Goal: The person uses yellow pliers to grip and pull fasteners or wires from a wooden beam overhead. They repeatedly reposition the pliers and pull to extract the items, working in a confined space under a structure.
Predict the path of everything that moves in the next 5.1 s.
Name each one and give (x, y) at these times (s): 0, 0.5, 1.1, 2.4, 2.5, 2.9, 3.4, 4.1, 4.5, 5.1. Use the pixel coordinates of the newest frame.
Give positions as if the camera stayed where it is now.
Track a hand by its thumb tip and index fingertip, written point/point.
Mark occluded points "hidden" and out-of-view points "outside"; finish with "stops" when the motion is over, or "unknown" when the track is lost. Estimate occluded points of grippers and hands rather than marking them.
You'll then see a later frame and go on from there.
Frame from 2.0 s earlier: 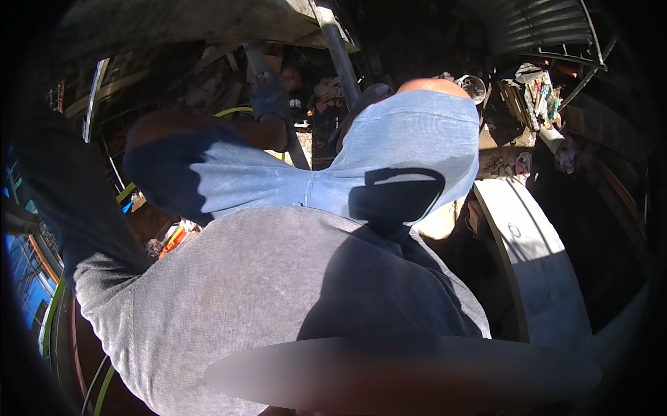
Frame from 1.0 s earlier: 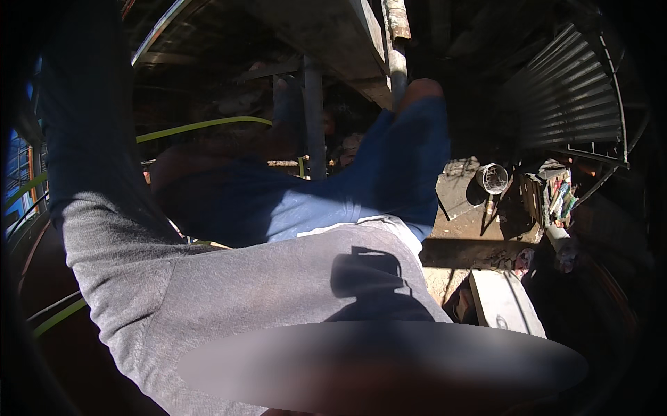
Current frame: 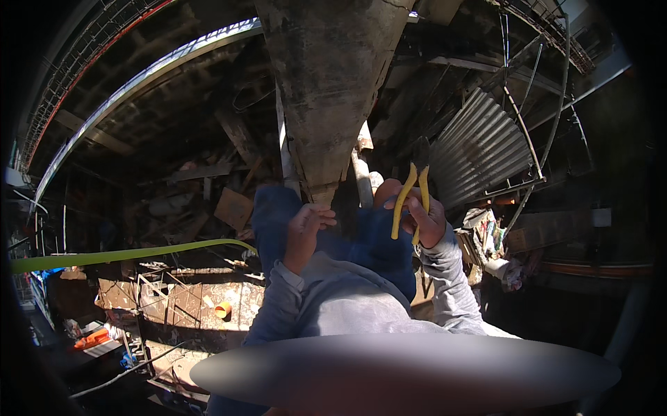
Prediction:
yellow-handled pliers: (418, 182) (370, 107) (401, 134) (368, 44) (369, 45) (361, 48) (371, 45) (365, 46) (368, 40) (425, 168)
left hand: (314, 208)/(324, 205) (323, 163)/(330, 134) (355, 176)/(366, 163) (315, 93)/(317, 84) (315, 93)/(318, 84) (332, 100)/(332, 76) (355, 74)/(348, 60) (365, 61)/(377, 74) (377, 61)/(386, 75) (440, 171)/(436, 188)
right hand: (415, 199)/(398, 190) (372, 138)/(339, 117) (391, 146)/(360, 140) (381, 78)/(361, 91) (381, 80)/(361, 92) (357, 86)/(345, 95) (370, 78)/(372, 89) (370, 90)/(341, 63) (364, 94)/(324, 104) (434, 194)/(397, 211)

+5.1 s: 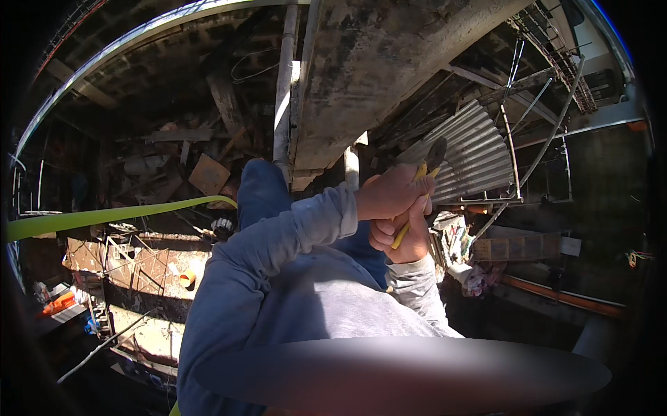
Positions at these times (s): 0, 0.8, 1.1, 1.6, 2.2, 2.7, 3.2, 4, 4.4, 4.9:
yellow-handled pliers: (422, 177) (414, 118) (403, 117) (384, 83) (415, 81) (416, 76) (451, 78) (424, 63) (425, 54) (431, 47)
left hand: (436, 184)/(428, 197) (394, 40)/(421, 32) (398, 18)/(418, 19) outside (393, 101)/(392, 80) (397, 90)/(403, 64) (464, 106)/(451, 73) (413, 84)/(400, 73) (412, 70)/(404, 61) (416, 66)/(408, 57)
right hand: (425, 203)/(387, 212) (414, 147)/(384, 118) (406, 148)/(374, 118) (395, 123)/(364, 109) (431, 120)/(394, 103) (414, 107)/(396, 95) (474, 104)/(438, 99) (423, 84)/(392, 97) (440, 80)/(418, 79) (442, 70)/(416, 76)

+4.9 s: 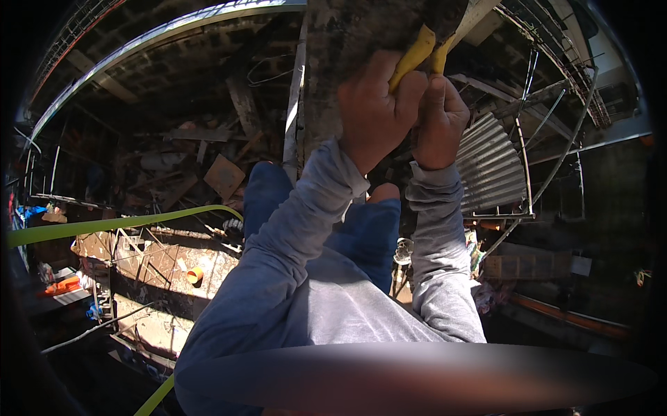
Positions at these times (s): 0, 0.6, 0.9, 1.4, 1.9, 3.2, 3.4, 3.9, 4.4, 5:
yellow-handled pliers: (427, 52) (428, 52) (433, 56) (427, 58) (427, 52) (390, 134) (420, 113) (448, 91) (447, 95) (420, 119)
left hand: (411, 71)/(404, 62) (413, 75)/(418, 68) (417, 75)/(431, 66) (417, 80)/(438, 89) (443, 65)/(443, 90) (373, 154)/(378, 133) (406, 137)/(421, 110) (444, 117)/(461, 109) (453, 111)/(460, 118) (359, 107)/(358, 89)
right hand: (440, 75)/(415, 82) (438, 81)/(400, 90) (449, 89)/(411, 105) (420, 89)/(380, 84) (431, 84)/(366, 108) (385, 169)/(373, 150) (415, 158)/(408, 141) (445, 136)/(438, 157) (440, 146)/(431, 146) (422, 158)/(394, 136)

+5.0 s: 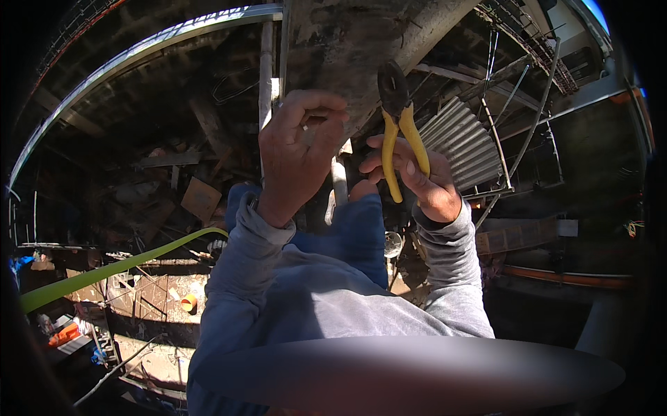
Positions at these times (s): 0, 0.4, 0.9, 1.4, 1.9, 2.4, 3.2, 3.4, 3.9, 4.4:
yellow-handled pliers: (399, 123) (358, 113) (350, 117) (389, 91) (367, 113) (353, 116) (333, 107) (312, 104) (351, 107) (408, 88)
left hand: (339, 119)/(335, 101) (301, 42)/(313, 22) (285, 64)/(306, 36) outside outside outside (373, 37)/(377, 33) (367, 26)/(376, 31) (333, 30)/(353, 36) (310, 47)/(338, 56)
right hand: (407, 161)/(374, 141) (384, 160)/(338, 126) (369, 157)/(330, 125) (397, 134)/(388, 111) (366, 165)/(329, 157) (367, 167)/(332, 169) (314, 142)/(326, 114) (287, 148)/(287, 126) (368, 159)/(325, 148) (439, 147)/(417, 138)

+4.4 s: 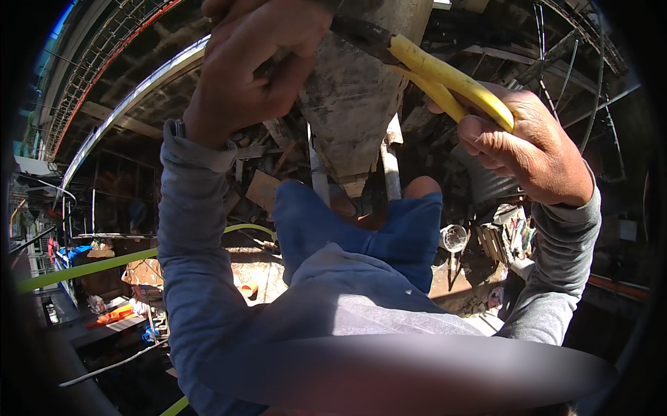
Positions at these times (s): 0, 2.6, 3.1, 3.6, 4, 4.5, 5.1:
yellow-handled pliers: (419, 64) (380, 101) (333, 104) (432, 78) (453, 44) (435, 22) (452, 14)
right hand: (462, 132)/(442, 123) (366, 153)/(343, 167) (319, 157)/(284, 164) (451, 140)/(428, 100) (479, 103)/(474, 99) (498, 66)/(507, 76) (517, 67)/(516, 48)

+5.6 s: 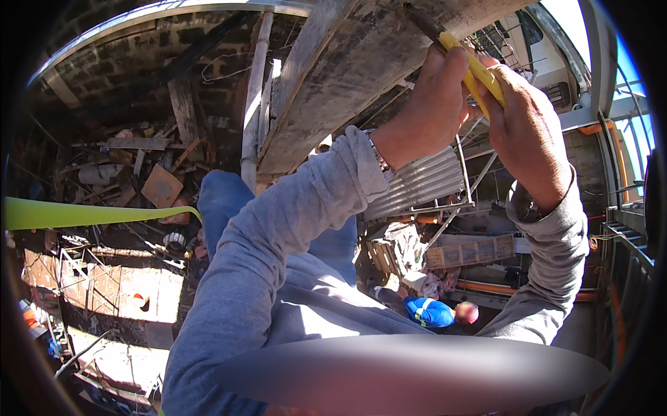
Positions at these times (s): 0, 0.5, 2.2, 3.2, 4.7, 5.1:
yellow-handled pliers: (459, 52) (458, 56) (398, 68) (363, 63) (377, 64) (387, 59)
right hand: (488, 96)/(483, 65) (474, 98)/(474, 102) (408, 95)/(373, 100) (348, 97)/(332, 111) (349, 99)/(332, 110) (352, 95)/(343, 107)

